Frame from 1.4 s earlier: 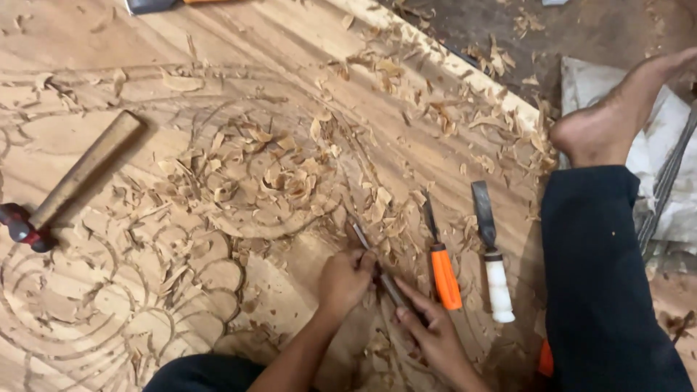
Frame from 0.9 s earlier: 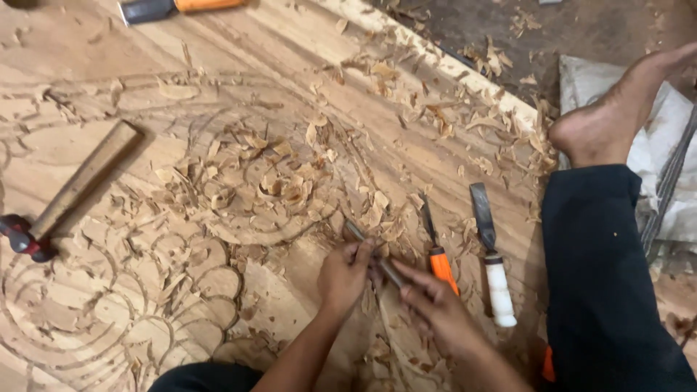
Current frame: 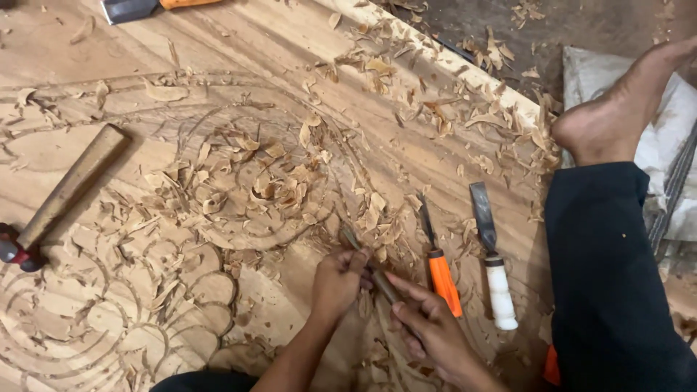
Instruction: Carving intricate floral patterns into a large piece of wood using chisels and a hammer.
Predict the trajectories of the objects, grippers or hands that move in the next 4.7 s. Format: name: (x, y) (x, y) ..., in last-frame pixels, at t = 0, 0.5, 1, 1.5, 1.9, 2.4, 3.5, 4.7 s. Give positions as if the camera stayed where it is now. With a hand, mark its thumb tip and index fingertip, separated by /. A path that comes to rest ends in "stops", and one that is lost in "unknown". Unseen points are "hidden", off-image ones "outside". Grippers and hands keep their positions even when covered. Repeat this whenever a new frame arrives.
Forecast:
carving chisel with dark brown handle: (375, 273) (377, 279) (385, 249) (270, 201) (320, 213) (322, 209) hidden (308, 240)
left hand: (366, 251)/(372, 269) (370, 255)/(378, 265) (363, 247)/(375, 245) (304, 208)/(305, 195) (339, 222)/(341, 217) (339, 214)/(338, 214) (337, 206)/(349, 191) (350, 231)/(323, 235)
right hand: (397, 307)/(390, 276) (399, 315)/(394, 282) (401, 298)/(398, 259) (346, 247)/(339, 216) (369, 269)/(357, 251) (400, 263)/(388, 249) (310, 234)/(280, 200) (438, 274)/(426, 259)

